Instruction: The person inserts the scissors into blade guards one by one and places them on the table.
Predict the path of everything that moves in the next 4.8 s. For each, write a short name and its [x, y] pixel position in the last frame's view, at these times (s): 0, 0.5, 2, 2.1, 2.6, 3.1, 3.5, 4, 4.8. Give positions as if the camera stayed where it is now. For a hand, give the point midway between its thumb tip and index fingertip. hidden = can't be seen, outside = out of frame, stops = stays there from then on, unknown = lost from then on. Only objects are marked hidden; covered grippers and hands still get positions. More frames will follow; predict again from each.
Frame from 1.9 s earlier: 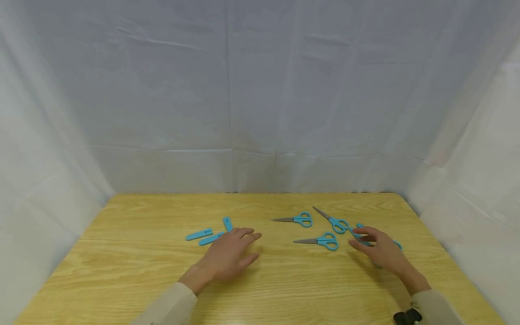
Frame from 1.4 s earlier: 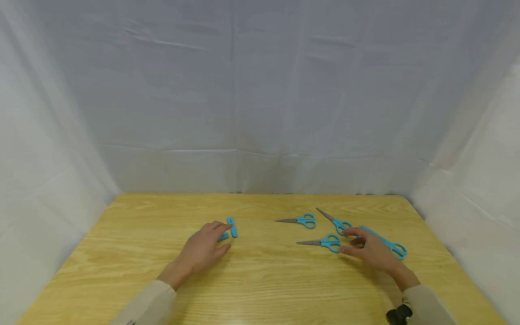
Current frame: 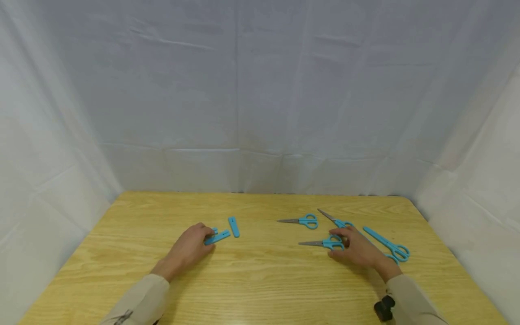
blue-handled scissors: [324, 243] [324, 243] [329, 245] [329, 245] [335, 243] [326, 242] [314, 245] [299, 252] [293, 257]
blue blade guard: [217, 237] [218, 236] [218, 239] [217, 239] [223, 238] [233, 244] [239, 248] [247, 256] [250, 260]
left hand: [210, 237] [210, 237] [210, 239] [210, 239] [213, 238] [223, 243] [230, 247] [237, 254] [240, 259]
right hand: [320, 238] [318, 240] [322, 245] [322, 244] [326, 241] [318, 240] [306, 243] [292, 250] [286, 255]

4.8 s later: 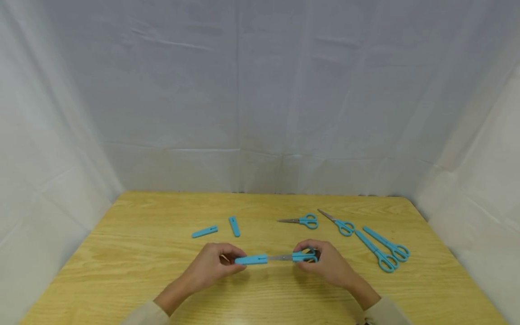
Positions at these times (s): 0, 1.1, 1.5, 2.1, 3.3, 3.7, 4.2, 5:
blue-handled scissors: [293, 257] [294, 256] [294, 258] [293, 258] [282, 261] [281, 262] [281, 263] [280, 268]
blue blade guard: [251, 260] [246, 259] [247, 261] [249, 262] [254, 262] [254, 263] [255, 265] [254, 270]
right hand: [287, 255] [289, 254] [288, 255] [287, 255] [275, 258] [274, 258] [274, 261] [272, 266]

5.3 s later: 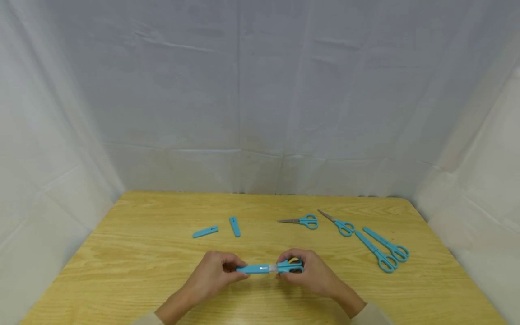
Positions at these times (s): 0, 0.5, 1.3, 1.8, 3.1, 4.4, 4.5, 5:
left hand: [242, 269] [245, 269] [244, 267] [244, 265] [250, 269] [252, 265] stops
right hand: [271, 266] [271, 266] [276, 263] [275, 256] [270, 259] [269, 267] stops

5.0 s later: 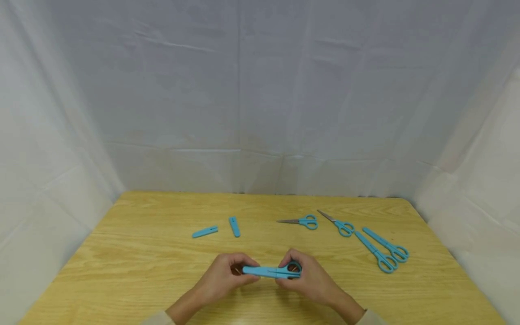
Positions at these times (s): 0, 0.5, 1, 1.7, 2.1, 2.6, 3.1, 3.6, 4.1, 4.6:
blue-handled scissors: [279, 273] [290, 265] [325, 255] [353, 257] [356, 256] [357, 257] [356, 258] [359, 261] stops
blue blade guard: [259, 271] [271, 259] [307, 246] [338, 249] [342, 248] [344, 247] stops
left hand: [253, 268] [246, 256] [253, 253] [271, 260] [274, 260] [271, 261] [271, 261] [265, 259] [244, 239] [210, 226]
right hand: [271, 269] [281, 263] [312, 253] [342, 256] [347, 256] [348, 259] [349, 256] [350, 249] [343, 232] [341, 222]

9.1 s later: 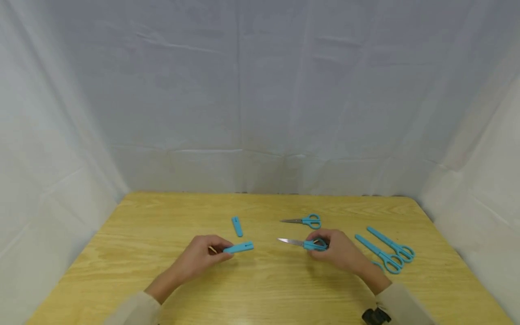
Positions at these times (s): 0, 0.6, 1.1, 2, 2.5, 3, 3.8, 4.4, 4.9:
blue-handled scissors: [306, 245] [293, 259] [289, 262] [279, 266] [280, 267] [279, 269] stops
blue blade guard: [238, 248] [246, 259] [249, 264] [253, 268] [253, 270] [253, 270] [256, 272] [259, 274] [260, 274]
left hand: [229, 249] [237, 259] [239, 264] [244, 269] [244, 271] [244, 270] [245, 274] [249, 274] [253, 275]
right hand: [298, 244] [287, 258] [283, 260] [274, 265] stops

